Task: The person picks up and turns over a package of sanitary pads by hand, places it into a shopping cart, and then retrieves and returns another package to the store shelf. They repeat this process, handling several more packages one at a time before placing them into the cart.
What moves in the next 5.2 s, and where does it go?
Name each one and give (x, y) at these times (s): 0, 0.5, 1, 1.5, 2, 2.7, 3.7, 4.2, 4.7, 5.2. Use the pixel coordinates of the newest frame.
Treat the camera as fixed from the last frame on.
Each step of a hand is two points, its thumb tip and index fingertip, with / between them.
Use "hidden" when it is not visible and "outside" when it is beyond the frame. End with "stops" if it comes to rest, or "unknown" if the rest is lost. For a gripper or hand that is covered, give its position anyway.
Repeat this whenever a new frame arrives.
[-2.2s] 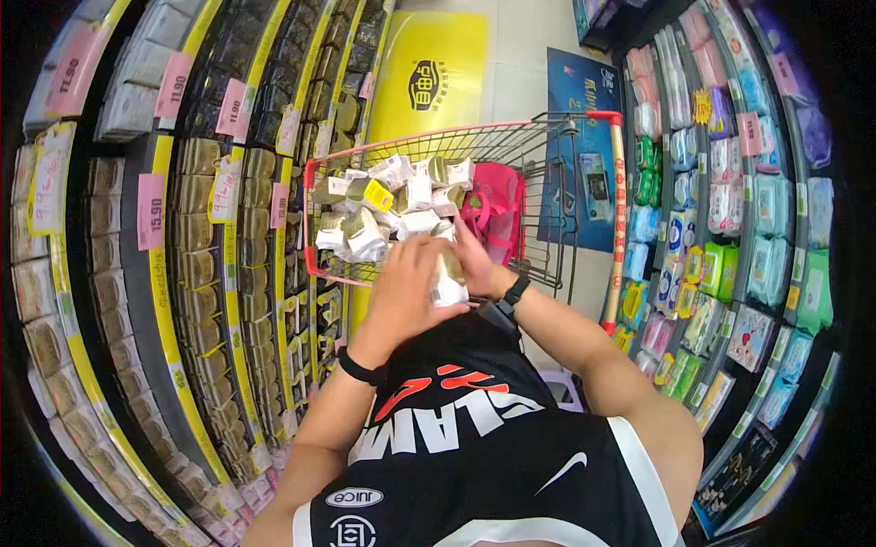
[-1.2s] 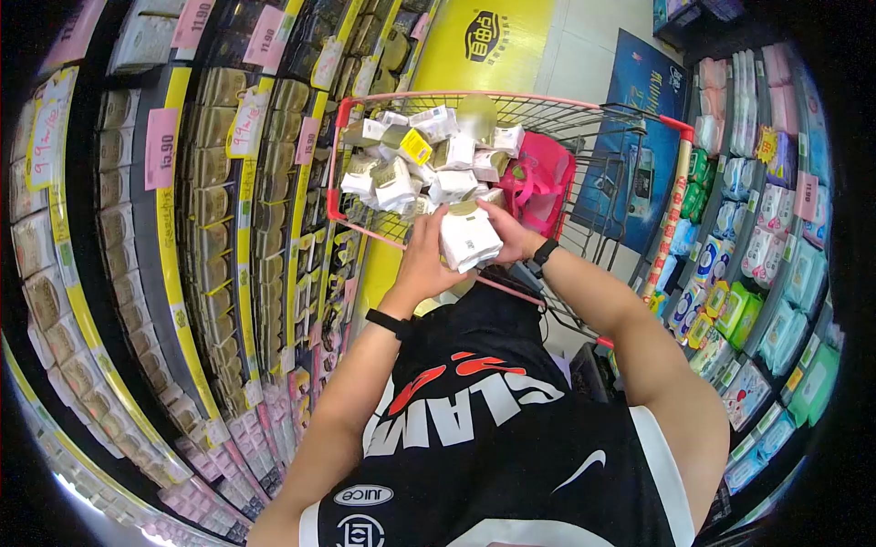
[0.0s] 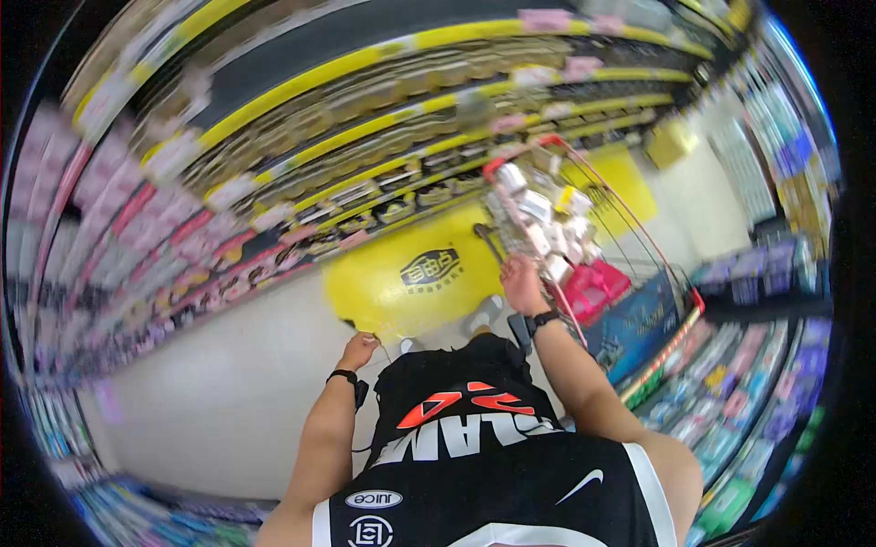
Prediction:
gold and white sanitary pad pack: hidden (171, 105) (171, 105) (173, 105) (188, 93) (279, 198) (379, 356) (453, 389) (496, 377) (528, 310)
left hand: (379, 342)/(370, 336) (342, 426)/(344, 428) (328, 391)/(329, 394) (294, 314)/(294, 317) (286, 318)/(288, 322) (275, 297)/(275, 297) (358, 315)/(408, 320) (445, 344)/(482, 357) (502, 384)/(514, 333) (525, 307)/(535, 263)
right hand: (516, 255)/(510, 255) (361, 250)/(362, 257) (198, 169)/(201, 163) (183, 110)/(171, 83) (199, 99)/(199, 82) (298, 174)/(283, 169) (393, 375)/(430, 318) (425, 421)/(495, 368) (483, 417)/(556, 354) (547, 315)/(530, 296)

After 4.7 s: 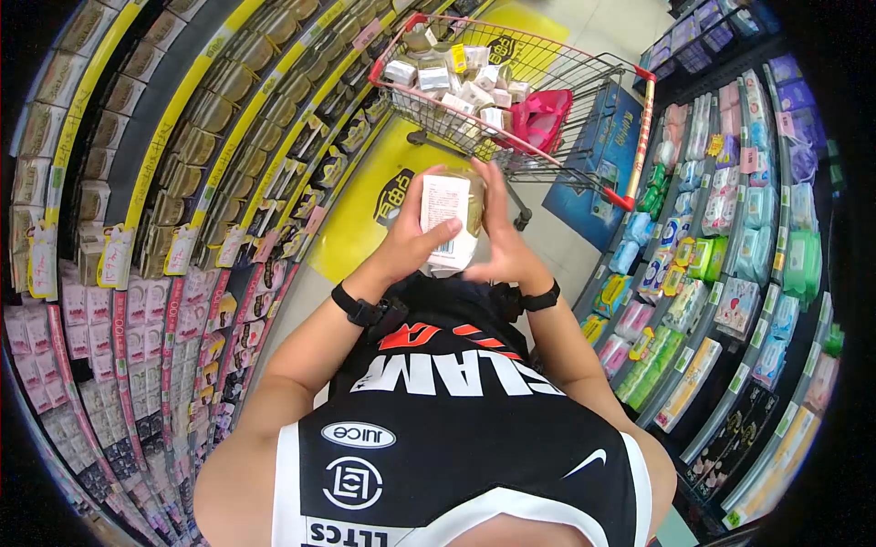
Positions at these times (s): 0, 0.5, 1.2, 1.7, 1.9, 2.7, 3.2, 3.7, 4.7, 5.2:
gold and white sanitary pad pack: (450, 220) (448, 140) (382, 54) (412, 28) (438, 50) (494, 66) hidden hidden hidden hidden
left hand: (457, 221)/(443, 170) (434, 141)/(423, 101) (367, 60)/(400, 49) (396, 32)/(393, 29) (446, 57)/(437, 46) (473, 41)/(460, 35) (442, 79)/(435, 76) (302, 202)/(296, 198) (254, 310)/(249, 309) (212, 292)/(207, 292)
right hand: (459, 265)/(493, 160) (476, 142)/(452, 139) (392, 54)/(402, 55) (428, 27)/(426, 27) (439, 47)/(444, 39) (494, 54)/(495, 53) (428, 34)/(432, 39) (259, 126)/(264, 122) (100, 219)/(79, 210) (98, 212)/(82, 201)

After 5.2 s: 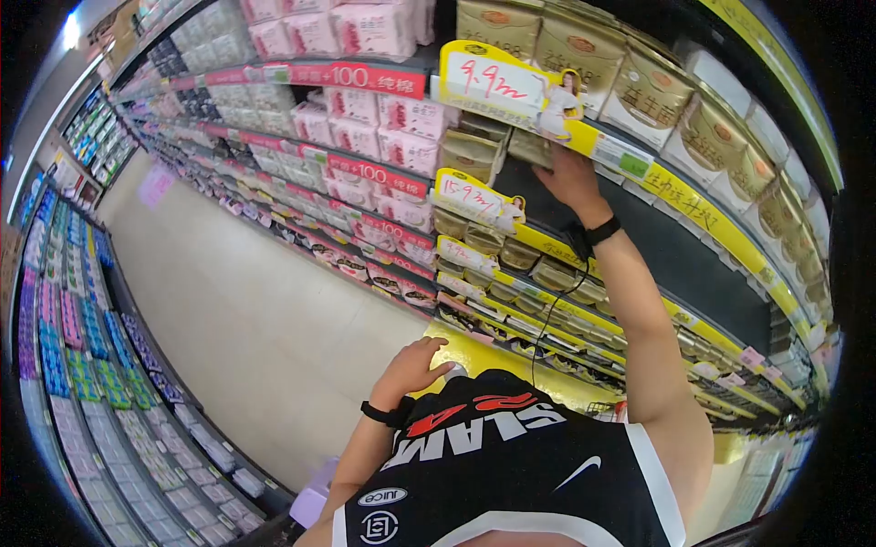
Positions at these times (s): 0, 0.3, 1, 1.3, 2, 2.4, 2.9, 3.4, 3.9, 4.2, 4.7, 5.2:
gold and white sanitary pad pack: (531, 149) (560, 169) (500, 437) (518, 437) (595, 488) (608, 511) (617, 534) (626, 533) (609, 526) (616, 519) (617, 528) (625, 515)
left hand: (452, 366)/(445, 344) (466, 382)/(462, 360) (509, 466)/(512, 408) (531, 455)/(533, 412) (606, 512)/(622, 481) (616, 536)/(635, 514) outside outside/(648, 539) (620, 544)/(624, 529) (640, 523)/(634, 524) (619, 528)/(617, 526) (607, 510)/(610, 506)
right hand: (538, 171)/(552, 138) (572, 174)/(593, 153) (520, 414)/(504, 411) (522, 462)/(543, 419) (577, 515)/(619, 481) (587, 538)/(632, 504) (628, 534)/(617, 521) (639, 539)/(638, 527) (633, 539)/(634, 521) (628, 539)/(625, 525) (634, 540)/(628, 524) (629, 521)/(631, 524)

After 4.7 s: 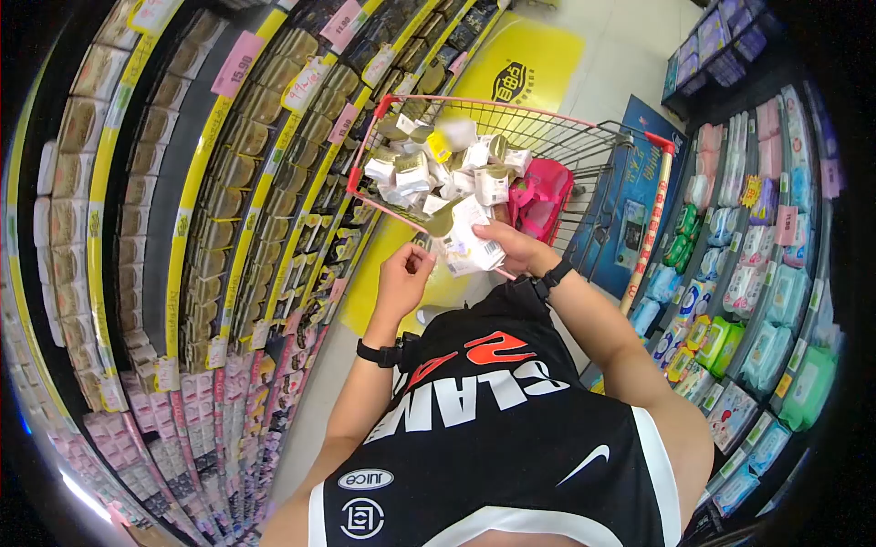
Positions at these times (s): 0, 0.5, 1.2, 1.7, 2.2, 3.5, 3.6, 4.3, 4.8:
gold and white sanitary pad pack: (465, 235) (476, 198) hidden hidden hidden hidden hidden hidden hidden
gold and white sanitary pad pack: hidden hidden hidden hidden hidden hidden hidden (135, 352) (233, 339)
left hand: (432, 259)/(428, 261) (363, 302)/(359, 296) (288, 372)/(287, 369) (279, 421)/(281, 419) (253, 403)/(254, 402) (221, 393)/(217, 390) (222, 393)/(218, 390) (206, 376)/(211, 368) (239, 355)/(246, 326)
right hand: (472, 227)/(453, 224) (473, 203)/(502, 183) (330, 343)/(318, 327) (237, 386)/(231, 378) (147, 370)/(140, 365) (133, 325)/(128, 319) (132, 327)/(127, 319) (135, 362)/(129, 345) (242, 350)/(232, 330)

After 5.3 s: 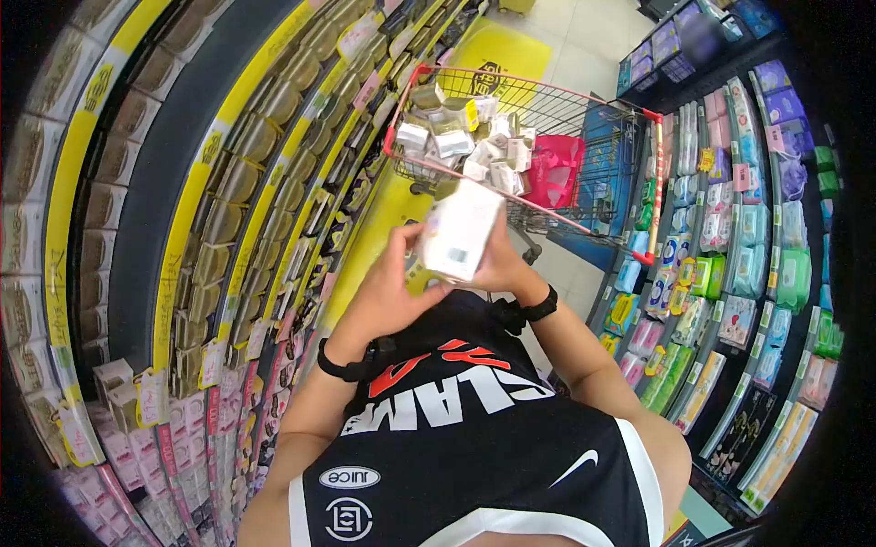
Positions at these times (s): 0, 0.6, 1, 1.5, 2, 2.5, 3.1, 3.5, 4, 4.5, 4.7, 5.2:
gold and white sanitary pad pack: (457, 232) (439, 155) (487, 129) (523, 102) (540, 91) (539, 82) (535, 90) (534, 97) (551, 106) (543, 140) (548, 122) hidden
left hand: (443, 288)/(421, 220) (459, 182)/(445, 109) (486, 155)/(479, 96) (506, 120)/(506, 88) (527, 78)/(516, 73) (554, 90)/(528, 70) (546, 103)/(532, 77) (539, 107)/(518, 81) (557, 132)/(534, 84) (544, 163)/(539, 149) (537, 159)/(535, 143) (440, 245)/(435, 246)
right hand: (440, 281)/(451, 201) (443, 183)/(441, 152) (528, 149)/(481, 136) (568, 116)/(524, 95) (554, 96)/(523, 92) (565, 99)/(551, 95) (527, 92)/(521, 90) (538, 93)/(534, 88) (549, 100)/(545, 90) (564, 134)/(540, 132) (558, 144)/(537, 148) (474, 195)/(471, 203)

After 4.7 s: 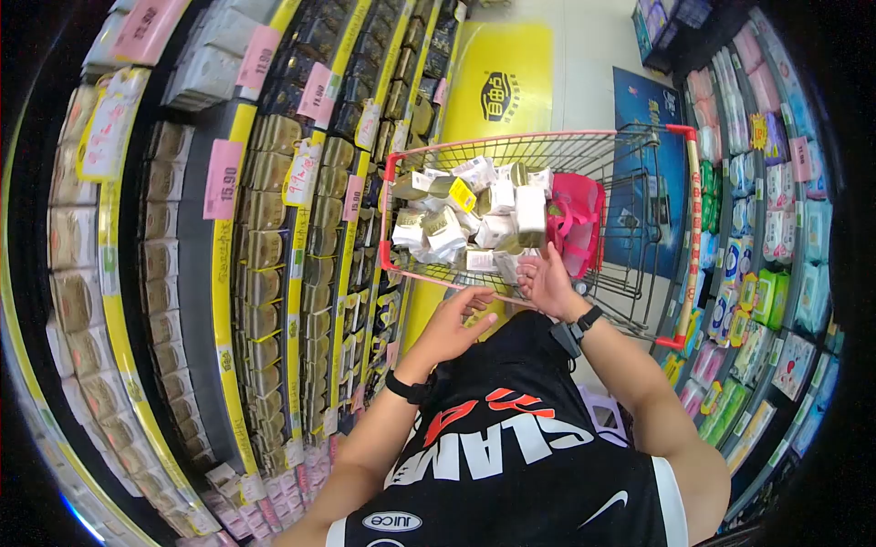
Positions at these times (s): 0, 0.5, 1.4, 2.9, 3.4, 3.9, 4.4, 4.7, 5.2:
gold and white sanitary pad pack: hidden hidden hidden (215, 472) (278, 484) (348, 506) (333, 498) (352, 486) (373, 471)
left hand: (493, 318)/(493, 292) (384, 444)/(384, 440) outside outside (349, 528)/(322, 520) (367, 522)/(322, 504) (349, 514)/(302, 501) (373, 507)/(321, 492) (397, 493)/(335, 481)
right hand: (547, 242)/(520, 257) (445, 349)/(443, 355) (268, 492)/(268, 492) (201, 470)/(193, 466) (256, 478)/(254, 478) (338, 498)/(333, 473) (359, 498)/(317, 471) (375, 488)/(341, 456) (402, 471)/(363, 432)

